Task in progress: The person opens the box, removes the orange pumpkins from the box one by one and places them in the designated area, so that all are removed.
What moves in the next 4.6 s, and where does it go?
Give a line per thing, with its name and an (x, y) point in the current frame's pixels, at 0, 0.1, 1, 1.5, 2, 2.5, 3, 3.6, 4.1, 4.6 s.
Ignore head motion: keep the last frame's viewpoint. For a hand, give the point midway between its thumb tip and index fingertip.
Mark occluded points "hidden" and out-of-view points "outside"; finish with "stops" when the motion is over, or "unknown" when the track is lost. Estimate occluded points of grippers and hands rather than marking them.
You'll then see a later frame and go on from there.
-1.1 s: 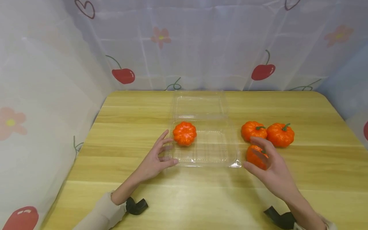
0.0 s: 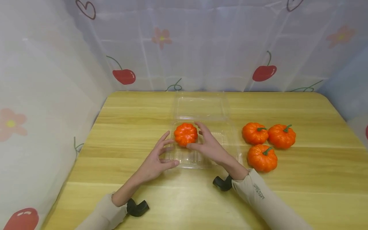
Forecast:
small orange pumpkin with green stem: (186, 135) (186, 135) (185, 139) (185, 140) (185, 140) (188, 136) (189, 135) (198, 137) (204, 137) (208, 139)
right hand: (192, 133) (191, 133) (189, 134) (191, 134) (188, 136) (190, 131) (192, 130) (200, 135) (206, 137) (212, 136)

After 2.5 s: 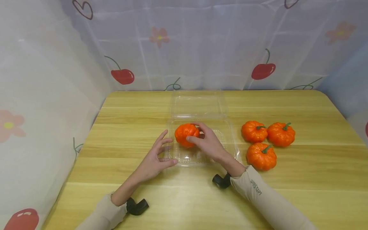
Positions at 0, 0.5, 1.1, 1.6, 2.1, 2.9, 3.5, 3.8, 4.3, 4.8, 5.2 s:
small orange pumpkin with green stem: (187, 135) (188, 134) (196, 136) (203, 136) (207, 138) (210, 145) (212, 149) (212, 149) (226, 148) (243, 151) (257, 154)
right hand: (189, 130) (191, 129) (198, 135) (205, 136) (211, 135) (216, 144) (212, 147) (213, 147) (226, 147) (244, 151) (257, 153)

